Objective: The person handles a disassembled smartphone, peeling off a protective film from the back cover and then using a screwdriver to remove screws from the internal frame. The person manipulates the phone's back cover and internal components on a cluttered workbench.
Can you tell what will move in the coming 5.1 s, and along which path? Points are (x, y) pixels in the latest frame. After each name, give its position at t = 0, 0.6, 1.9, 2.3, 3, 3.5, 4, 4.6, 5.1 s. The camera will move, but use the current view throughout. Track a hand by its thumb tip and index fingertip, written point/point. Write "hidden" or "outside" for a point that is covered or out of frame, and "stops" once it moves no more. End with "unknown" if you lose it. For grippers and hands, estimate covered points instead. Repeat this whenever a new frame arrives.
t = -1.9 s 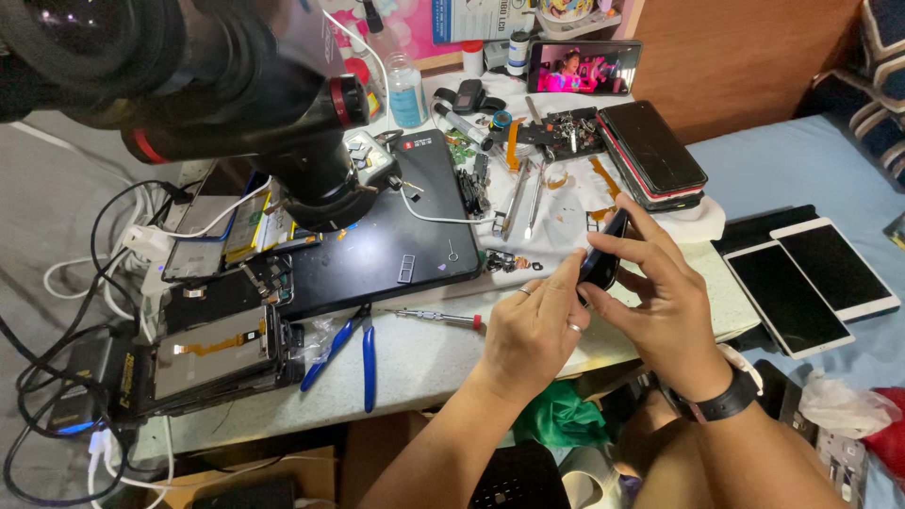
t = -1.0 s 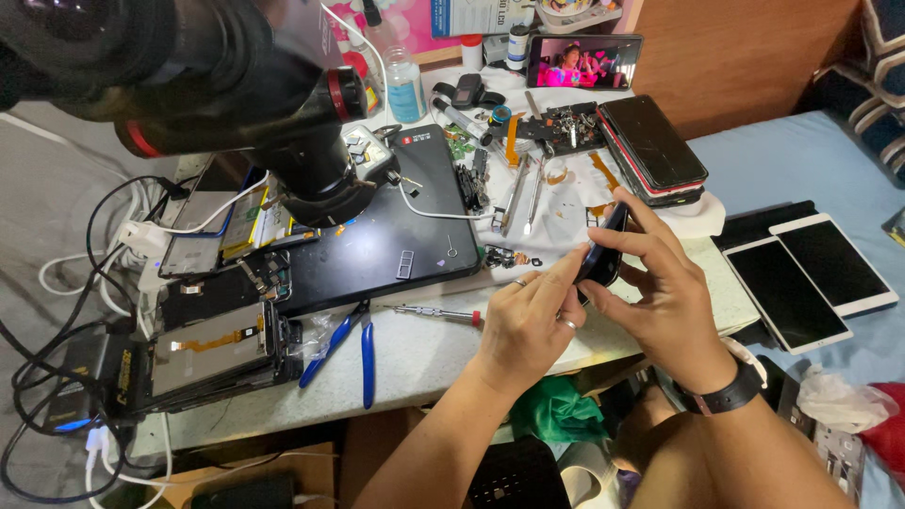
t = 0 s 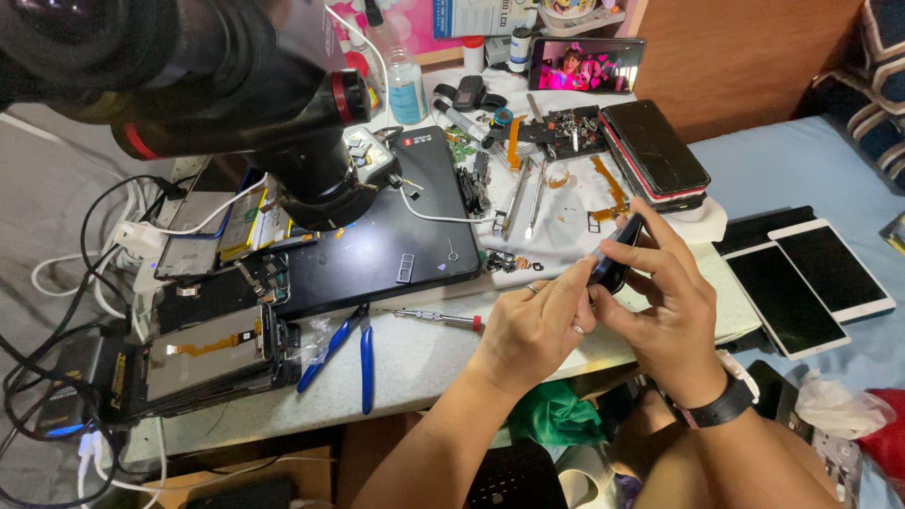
dark blue smartphone: (615, 257) (619, 262) (620, 263) (623, 258) (622, 262) (615, 262) (594, 266) (565, 284) (567, 287)
left hand: (582, 289)/(587, 255) (588, 308)/(594, 252) (590, 299)/(594, 255) (588, 301)/(594, 253) (586, 316)/(600, 259) (579, 314)/(593, 263) (564, 308)/(563, 268) (542, 332)/(541, 303) (541, 330)/(544, 296)
right hand: (595, 283)/(609, 242) (597, 285)/(613, 249) (598, 285)/(610, 251) (603, 285)/(610, 253) (609, 294)/(610, 260) (601, 297)/(603, 264) (578, 308)/(583, 275) (563, 339)/(583, 238) (559, 333)/(582, 242)

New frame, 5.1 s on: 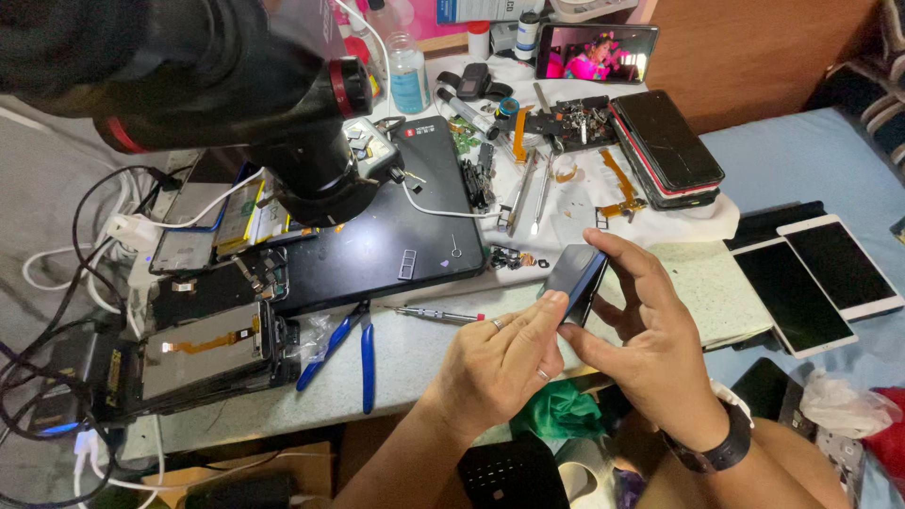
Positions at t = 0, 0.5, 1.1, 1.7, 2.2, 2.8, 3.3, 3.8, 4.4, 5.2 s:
dark blue smartphone: (575, 284) (579, 285) (609, 254) (596, 271) (588, 266) (571, 268) stops
left hand: (547, 329)/(551, 294) (552, 341)/(554, 300) (568, 294)/(592, 254) (565, 305)/(574, 277) (547, 309)/(559, 277) (547, 323)/(555, 248) (549, 322)/(554, 234) (552, 323)/(551, 291) (545, 319)/(554, 294) (563, 297)/(557, 298)
right hand: (565, 332)/(591, 238) (565, 333)/(594, 238) (594, 293)/(599, 229) (604, 260)/(624, 198) (588, 272)/(627, 206) (557, 314)/(588, 242) (563, 311)/(587, 244) (552, 316)/(587, 243) (564, 308)/(590, 247) (560, 299)/(595, 246)

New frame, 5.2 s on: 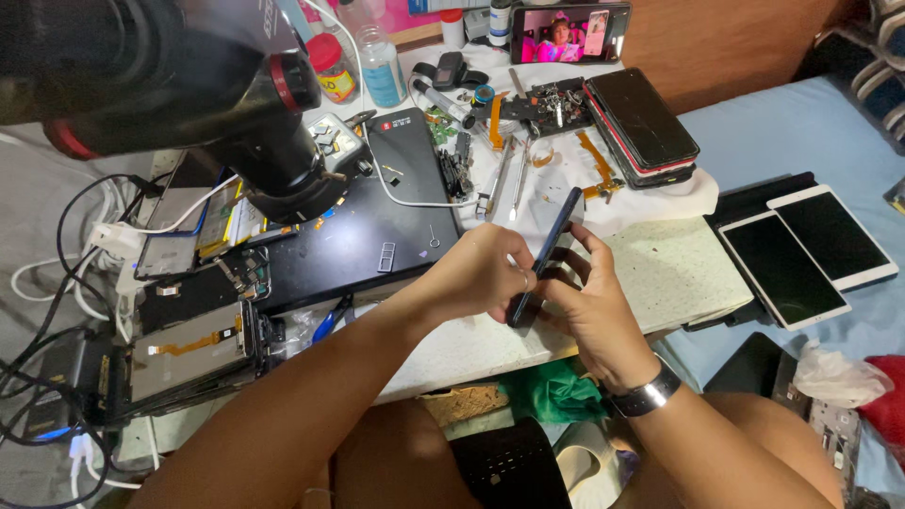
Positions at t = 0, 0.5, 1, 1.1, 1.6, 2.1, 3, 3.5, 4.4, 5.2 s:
left hand: (539, 281)/(534, 282) (537, 282)/(524, 285) (530, 318)/(526, 288) (526, 326)/(524, 292) (506, 324)/(520, 291) (506, 321)/(519, 281) (500, 340)/(525, 284) (500, 347)/(508, 285) (508, 358)/(522, 291) (510, 355)/(517, 296)
right hand: (537, 283)/(572, 229) (536, 280)/(572, 230) (538, 291)/(570, 232) (535, 294)/(568, 233) (515, 309)/(557, 234) (511, 320)/(555, 229) (504, 332)/(545, 228) (511, 335)/(547, 231) (529, 343)/(566, 235) (520, 344)/(564, 248)

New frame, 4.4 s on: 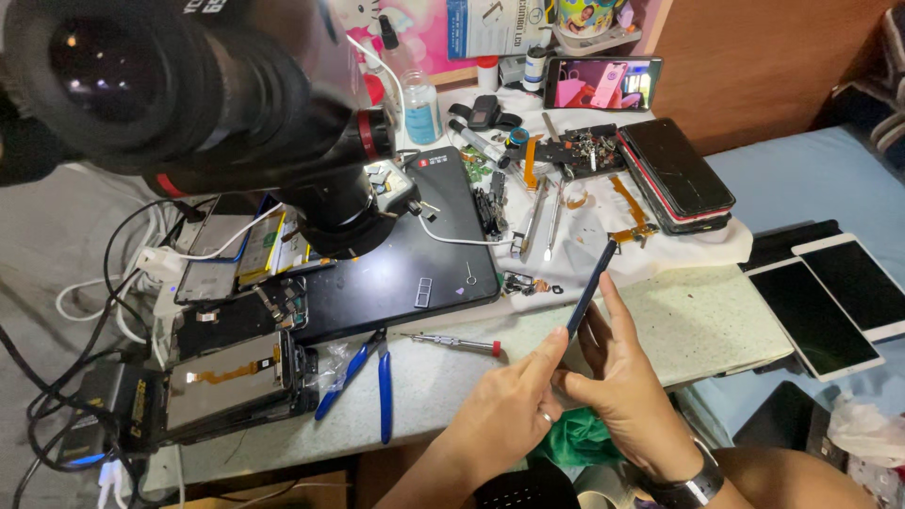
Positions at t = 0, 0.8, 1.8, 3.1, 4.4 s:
left hand: (544, 395)/(559, 328) (546, 392)/(557, 334) (548, 395)/(554, 335) (552, 377)/(561, 336) (577, 270)/(571, 291)
right hand: (568, 381)/(603, 273) (556, 382)/(601, 285) (546, 382)/(561, 318) (580, 365)/(581, 312) (603, 262)/(572, 261)

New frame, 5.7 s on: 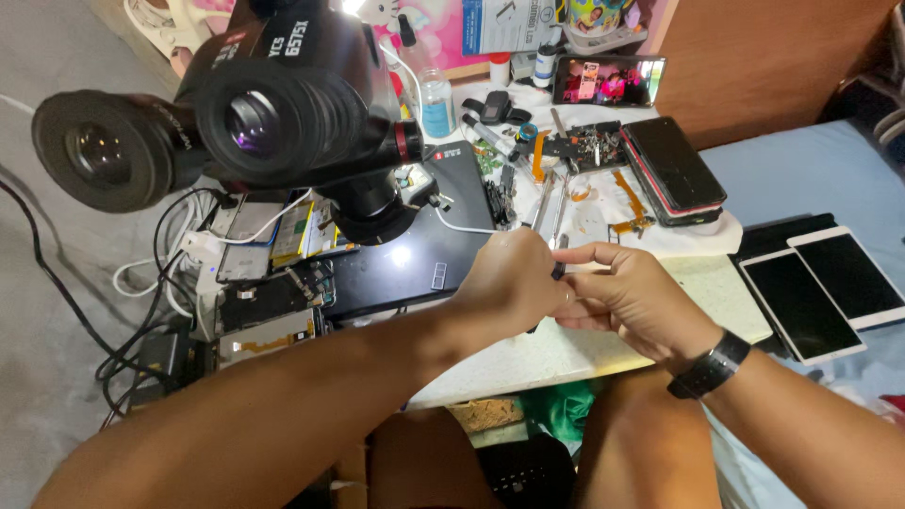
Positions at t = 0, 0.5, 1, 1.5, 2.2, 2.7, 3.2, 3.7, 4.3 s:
dark blue smartphone: (556, 273) (561, 284) (550, 312) (553, 312) (551, 312) (551, 309) (554, 306) (587, 306) (586, 306)
left hand: (566, 289)/(539, 290) (551, 341)/(540, 336) (525, 380)/(527, 356) (532, 380)/(534, 358) (527, 375)/(529, 358) (526, 374)/(526, 351) (530, 372)/(528, 347) (542, 363)/(546, 343) (543, 366)/(544, 345)
right hand: (569, 274)/(555, 262) (563, 329)/(551, 297) (540, 378)/(537, 343) (542, 379)/(538, 345) (542, 385)/(534, 346) (541, 377)/(537, 343) (543, 374)/(542, 340) (554, 367)/(561, 336) (555, 365)/(561, 335)

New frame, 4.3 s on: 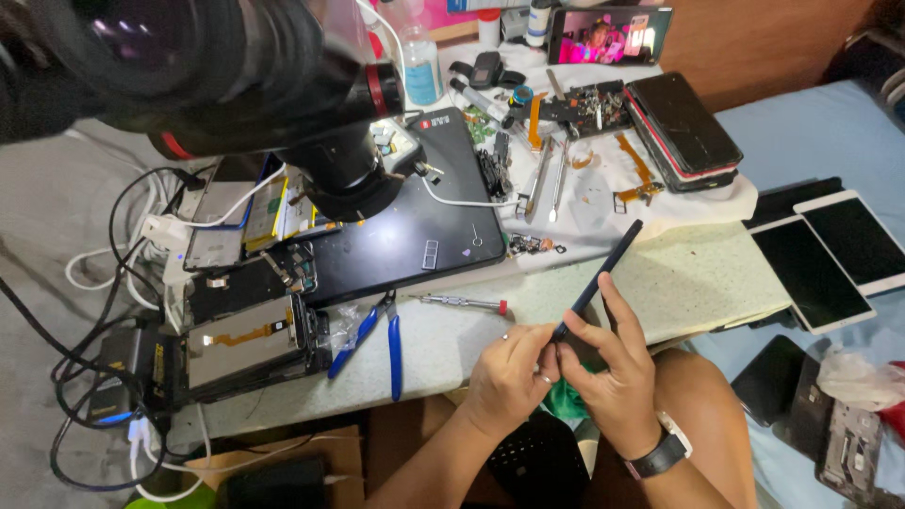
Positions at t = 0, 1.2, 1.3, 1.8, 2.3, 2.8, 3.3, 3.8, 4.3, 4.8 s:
left hand: (549, 349)/(551, 326) (553, 354)/(559, 322) (554, 359)/(560, 320) (556, 349)/(565, 315) (593, 320)/(577, 292) (595, 307)/(585, 275) (595, 325)/(596, 292) (586, 316)/(599, 268) (588, 312)/(591, 278) (591, 312)/(594, 278)
right hand: (563, 347)/(569, 314) (560, 349)/(579, 315) (561, 348)/(580, 314) (563, 351)/(587, 311) (590, 312)/(595, 263) (602, 296)/(604, 247) (601, 310)/(611, 246) (606, 303)/(614, 240) (601, 313)/(621, 229) (605, 314)/(621, 228)

